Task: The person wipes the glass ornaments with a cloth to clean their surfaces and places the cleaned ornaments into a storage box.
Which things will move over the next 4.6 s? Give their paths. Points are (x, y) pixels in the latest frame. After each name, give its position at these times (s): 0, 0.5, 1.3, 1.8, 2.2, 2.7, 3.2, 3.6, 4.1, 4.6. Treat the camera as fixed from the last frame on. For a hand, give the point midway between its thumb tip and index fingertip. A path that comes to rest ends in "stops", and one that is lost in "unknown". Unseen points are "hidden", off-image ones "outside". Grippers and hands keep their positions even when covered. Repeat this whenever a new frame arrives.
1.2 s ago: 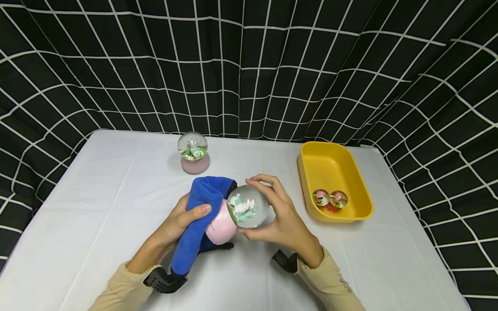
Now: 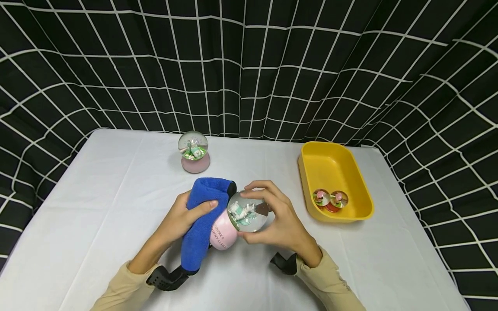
blue cleaning cloth: (204, 219) (198, 225) (205, 215) (198, 230) (195, 232) stops
snow globe with pink base: (239, 219) (239, 216) (278, 189) (320, 178) (335, 172) stops
left hand: (222, 199) (216, 198) (212, 195) (211, 209) (209, 212) stops
right hand: (245, 215) (254, 216) (288, 190) (331, 177) (345, 169) (339, 171) (337, 169) (338, 167) (348, 161) (336, 168)

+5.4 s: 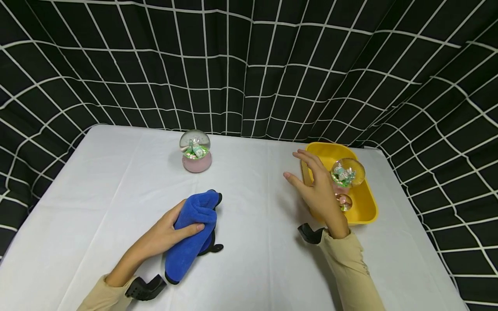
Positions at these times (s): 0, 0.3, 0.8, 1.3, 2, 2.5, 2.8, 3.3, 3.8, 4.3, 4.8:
snow globe with pink base: (196, 151) (196, 151) (196, 151) (196, 151) (195, 152) (196, 153) (203, 157) (220, 170) (232, 182) (244, 199) (247, 211)
right hand: (294, 164) (274, 161) (247, 157) (228, 150) (203, 144) (203, 145) (209, 149) (226, 164) (241, 176) (252, 195) (255, 208)

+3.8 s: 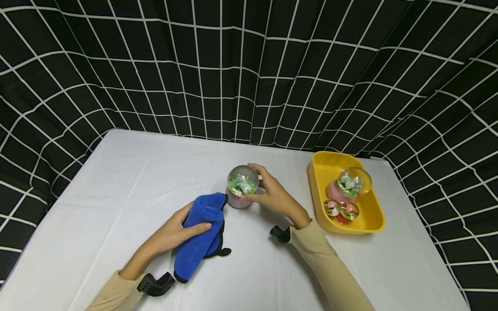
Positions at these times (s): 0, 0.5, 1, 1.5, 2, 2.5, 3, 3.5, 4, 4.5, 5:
blue cleaning cloth: (201, 234) (201, 234) (201, 234) (202, 235) (202, 229) (204, 219) (216, 222) (216, 226) (211, 223) (220, 221) (219, 231)
snow globe with pink base: (242, 186) (253, 203) (256, 214) (256, 214) (254, 218) (252, 216) (252, 218) (254, 220) (251, 226) (258, 216) (251, 227)
left hand: (214, 212) (214, 212) (214, 212) (216, 213) (212, 207) (208, 200) (225, 205) (230, 207) (224, 207) (234, 212) (238, 211)
right hand: (250, 181) (261, 199) (264, 212) (256, 219) (255, 226) (260, 220) (261, 220) (262, 221) (262, 226) (267, 218) (259, 227)

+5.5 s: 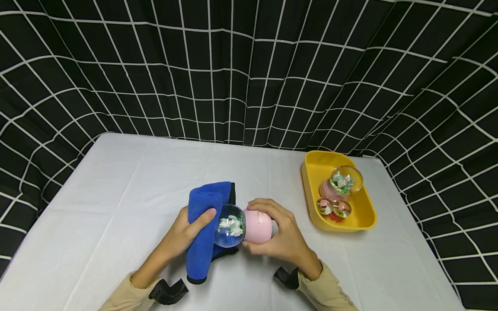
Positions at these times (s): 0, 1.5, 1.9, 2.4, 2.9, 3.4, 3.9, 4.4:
blue cleaning cloth: (205, 229) (208, 234) (209, 235) (210, 231) (220, 225) (219, 223) (219, 220) (219, 226)
snow globe with pink base: (241, 226) (243, 230) (245, 230) (246, 222) (252, 212) (251, 208) (248, 212) (241, 222)
left hand: (220, 211) (225, 214) (226, 213) (224, 211) (231, 208) (232, 207) (232, 210) (238, 219)
right hand: (250, 227) (251, 230) (252, 230) (256, 224) (262, 213) (263, 205) (261, 211) (253, 221)

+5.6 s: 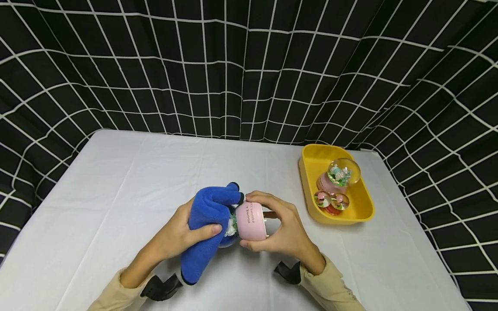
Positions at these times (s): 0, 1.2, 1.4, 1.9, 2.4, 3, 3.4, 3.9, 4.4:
blue cleaning cloth: (206, 227) (216, 215) (217, 215) (214, 223) (208, 230) (203, 237) (199, 237) (194, 232) (199, 223)
snow globe with pink base: (237, 224) (244, 206) (241, 212) (238, 221) (236, 228) (234, 235) (232, 239) (234, 229) (240, 214)
left hand: (227, 212) (228, 204) (231, 207) (231, 209) (229, 215) (225, 221) (221, 222) (214, 210) (214, 209)
right hand: (249, 222) (257, 206) (253, 211) (245, 220) (243, 229) (242, 236) (241, 241) (249, 229) (255, 214)

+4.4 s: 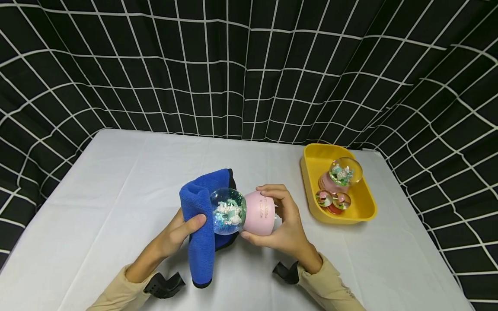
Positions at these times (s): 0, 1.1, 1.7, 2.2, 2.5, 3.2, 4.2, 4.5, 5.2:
blue cleaning cloth: (201, 221) (212, 217) (216, 220) (218, 223) (223, 229) (225, 233) (223, 228) (209, 211) (211, 220)
snow globe with pink base: (242, 213) (244, 210) (254, 204) (253, 205) (254, 207) (249, 208) (252, 203) (255, 198) (245, 216)
left hand: (216, 207) (220, 204) (228, 209) (234, 213) (238, 219) (237, 217) (235, 210) (218, 203) (227, 205)
right hand: (257, 213) (260, 210) (271, 200) (273, 196) (271, 199) (262, 200) (252, 206) (258, 204) (249, 216)

